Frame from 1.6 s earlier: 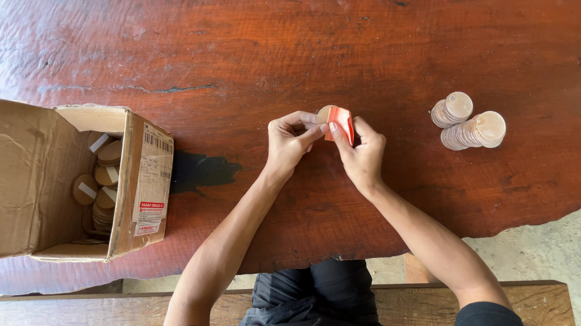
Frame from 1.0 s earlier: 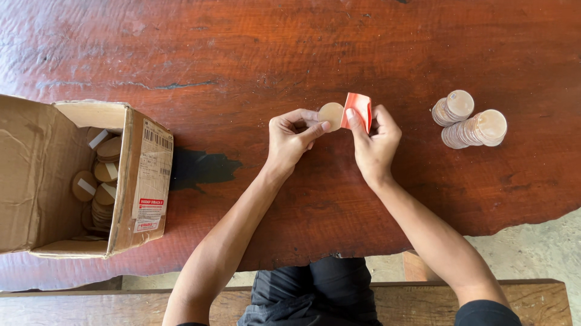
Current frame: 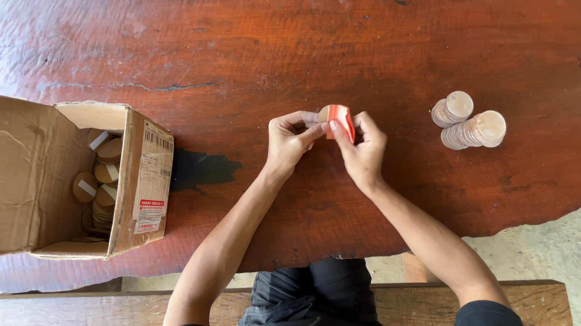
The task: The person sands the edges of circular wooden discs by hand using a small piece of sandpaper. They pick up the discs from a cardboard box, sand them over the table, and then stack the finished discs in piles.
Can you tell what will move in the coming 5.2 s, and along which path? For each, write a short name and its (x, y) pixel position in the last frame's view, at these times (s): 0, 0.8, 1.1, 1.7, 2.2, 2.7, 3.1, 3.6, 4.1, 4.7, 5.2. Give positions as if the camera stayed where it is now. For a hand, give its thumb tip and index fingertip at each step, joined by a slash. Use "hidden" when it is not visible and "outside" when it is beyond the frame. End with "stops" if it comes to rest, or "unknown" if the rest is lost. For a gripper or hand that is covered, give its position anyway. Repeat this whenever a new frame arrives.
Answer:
folded orange sandpaper: (340, 120) (347, 115) (358, 109) (339, 120) (351, 114) (358, 109) (357, 110) (352, 114) (338, 120) (354, 110) (355, 109)
right hand: (332, 120)/(344, 132) (338, 117)/(351, 125) (350, 109)/(362, 123) (332, 121)/(345, 132) (342, 116)/(354, 125) (350, 109)/(362, 122) (349, 109)/(362, 124) (342, 115)/(355, 127) (330, 122)/(342, 133) (346, 112)/(359, 124) (349, 108)/(361, 118)

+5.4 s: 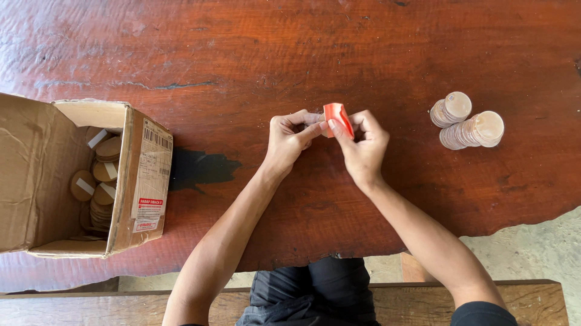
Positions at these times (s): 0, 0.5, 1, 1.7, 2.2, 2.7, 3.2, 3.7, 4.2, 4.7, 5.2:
folded orange sandpaper: (338, 119) (346, 113) (352, 109) (343, 114) (350, 110) (349, 111) (338, 115) (331, 124) (335, 119) (338, 118) (332, 127)
round wooden disc: (327, 127) (332, 125) (332, 126) (332, 128) (333, 128) (333, 130) (331, 132) (332, 136) stops
left hand: (328, 125)/(327, 118) (328, 125)/(327, 119) (329, 126)/(328, 119) (328, 128)/(327, 121) (328, 129)/(328, 122) (330, 131)/(329, 124) (330, 133)/(329, 127) (333, 134)/(330, 129) (330, 136)/(327, 129) stops
right hand: (329, 119)/(341, 125) (341, 113)/(351, 117) (348, 108)/(356, 112) (337, 113)/(345, 117) (344, 109)/(352, 112) (344, 111)/(351, 110) (335, 117)/(342, 114) (324, 125)/(330, 119) (330, 120)/(335, 117) (333, 118)/(337, 114) (325, 123)/(327, 120)

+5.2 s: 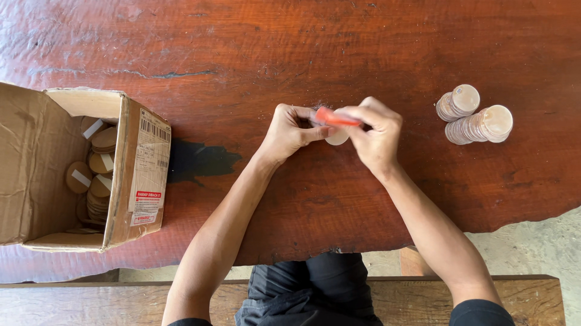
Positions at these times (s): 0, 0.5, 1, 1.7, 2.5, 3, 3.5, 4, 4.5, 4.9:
folded orange sandpaper: (337, 119) (333, 124) (342, 114) (347, 132) (362, 105) (369, 91) (376, 89) (392, 87) (465, 118) (495, 152)
round wooden disc: (336, 133) (335, 135) (343, 132) (373, 147) (516, 74) (517, 80) (516, 84) outside stops
left hand: (334, 131)/(330, 124) (339, 136)/(334, 128) (338, 132)/(333, 126) (348, 142)/(340, 139) (434, 74)/(439, 80) (479, 78)/(483, 75) (480, 80)/(477, 83) (438, 106)/(432, 117) (223, 94)/(238, 78) (256, 77)/(279, 59)
right hand: (329, 115)/(332, 112) (329, 120)/(331, 117) (340, 111)/(341, 108) (346, 131)/(348, 128) (386, 101)/(390, 108) (392, 102)/(392, 105) (400, 103)/(395, 102) (400, 106)/(391, 100) (467, 119)/(472, 144) (496, 153)/(495, 173)

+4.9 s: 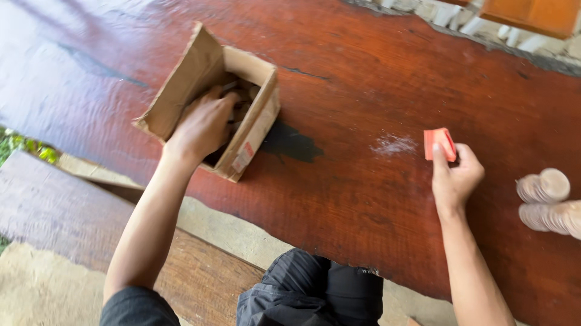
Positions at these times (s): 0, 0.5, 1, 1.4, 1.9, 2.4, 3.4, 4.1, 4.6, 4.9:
folded orange sandpaper: (439, 144) (438, 146) (438, 147) (437, 147) (427, 147) (418, 145) (318, 122) (279, 150) (276, 152) (277, 146)
round wooden disc: hidden hidden hidden (237, 89) (224, 107) (209, 108) (290, 144) (260, 146) (258, 147) (256, 144)
left hand: (220, 124)/(237, 105) (235, 102)/(236, 103) (228, 88)/(232, 97) (216, 99)/(241, 88) (206, 112)/(224, 109) (210, 123)/(214, 106) (289, 150)/(280, 140) (257, 150)/(256, 150) stops
right hand: (440, 145)/(444, 162) (439, 148)/(440, 161) (437, 148)/(439, 158) (437, 147)/(439, 159) (428, 147)/(431, 160) (419, 147)/(424, 160) (315, 124)/(320, 125) (276, 143)/(268, 146) (268, 147)/(271, 135) (269, 142)/(275, 142)

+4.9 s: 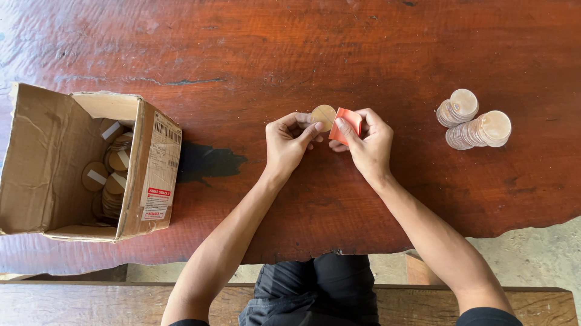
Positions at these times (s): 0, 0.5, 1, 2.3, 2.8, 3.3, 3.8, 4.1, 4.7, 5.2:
folded orange sandpaper: (346, 125) (346, 127) (333, 135) (327, 141) (337, 131) (347, 124) (346, 126) (348, 123) (338, 129) (333, 132)
right hand: (339, 119)/(343, 120) (343, 118)/(348, 136) (330, 125)/(336, 141) (323, 132)/(328, 148) (335, 123)/(338, 140) (346, 117)/(347, 133) (345, 119)/(350, 132) (345, 116)/(350, 128) (332, 124)/(344, 137) (329, 127)/(338, 136)

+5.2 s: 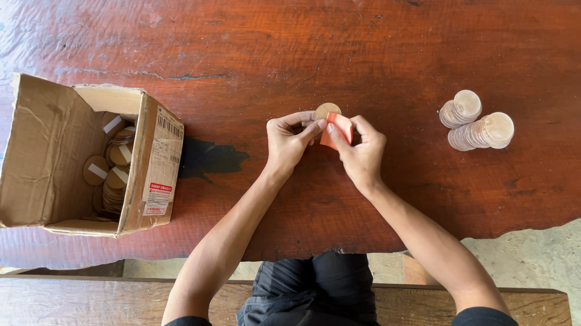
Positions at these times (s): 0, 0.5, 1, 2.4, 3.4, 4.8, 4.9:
folded orange sandpaper: (337, 130) (342, 126) (353, 118) (348, 120) (338, 124) (353, 117) (345, 119)
right hand: (332, 125)/(342, 134) (337, 119)/(349, 122) (348, 113)/(358, 120) (344, 117)/(352, 119) (333, 122)/(342, 122) (347, 114)/(356, 117) (340, 117)/(350, 117)

